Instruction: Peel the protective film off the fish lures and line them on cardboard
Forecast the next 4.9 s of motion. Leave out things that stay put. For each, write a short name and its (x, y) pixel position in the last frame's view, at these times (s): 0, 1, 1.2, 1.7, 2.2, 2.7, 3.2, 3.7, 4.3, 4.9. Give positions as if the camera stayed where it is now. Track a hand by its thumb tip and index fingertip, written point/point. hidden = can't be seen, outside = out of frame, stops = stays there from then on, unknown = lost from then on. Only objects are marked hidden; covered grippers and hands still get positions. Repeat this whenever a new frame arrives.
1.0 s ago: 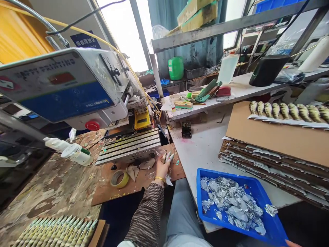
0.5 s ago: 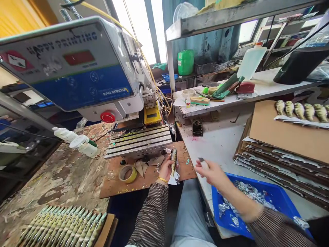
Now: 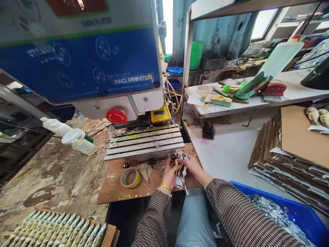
yellow-green striped fish lure with white tail: (178, 165) (171, 169) (170, 169) (172, 171) (212, 153) (248, 182) outside outside outside outside
yellow-green striped fish lure with white tail: (183, 167) (203, 163) (216, 158) (220, 163) (221, 158) stops
dark striped fish lure with white tail: hidden (174, 165) (173, 166) (186, 164) (201, 162) (217, 159) stops
left hand: (180, 167)/(174, 159) (175, 174)/(169, 164) (175, 173)/(168, 163) (176, 179)/(170, 165) (217, 160)/(214, 149) (225, 152)/(221, 148) outside outside outside outside
right hand: (178, 157)/(179, 156) (197, 152)/(197, 152) (209, 148)/(210, 148) (219, 150)/(222, 149) (244, 162)/(243, 160) (317, 233)/(303, 225) outside outside outside outside

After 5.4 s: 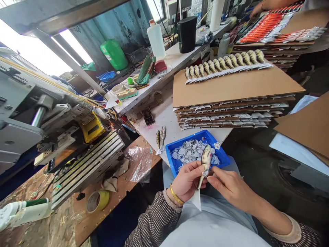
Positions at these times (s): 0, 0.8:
left hand: (206, 167)/(207, 170) (204, 165)/(204, 161)

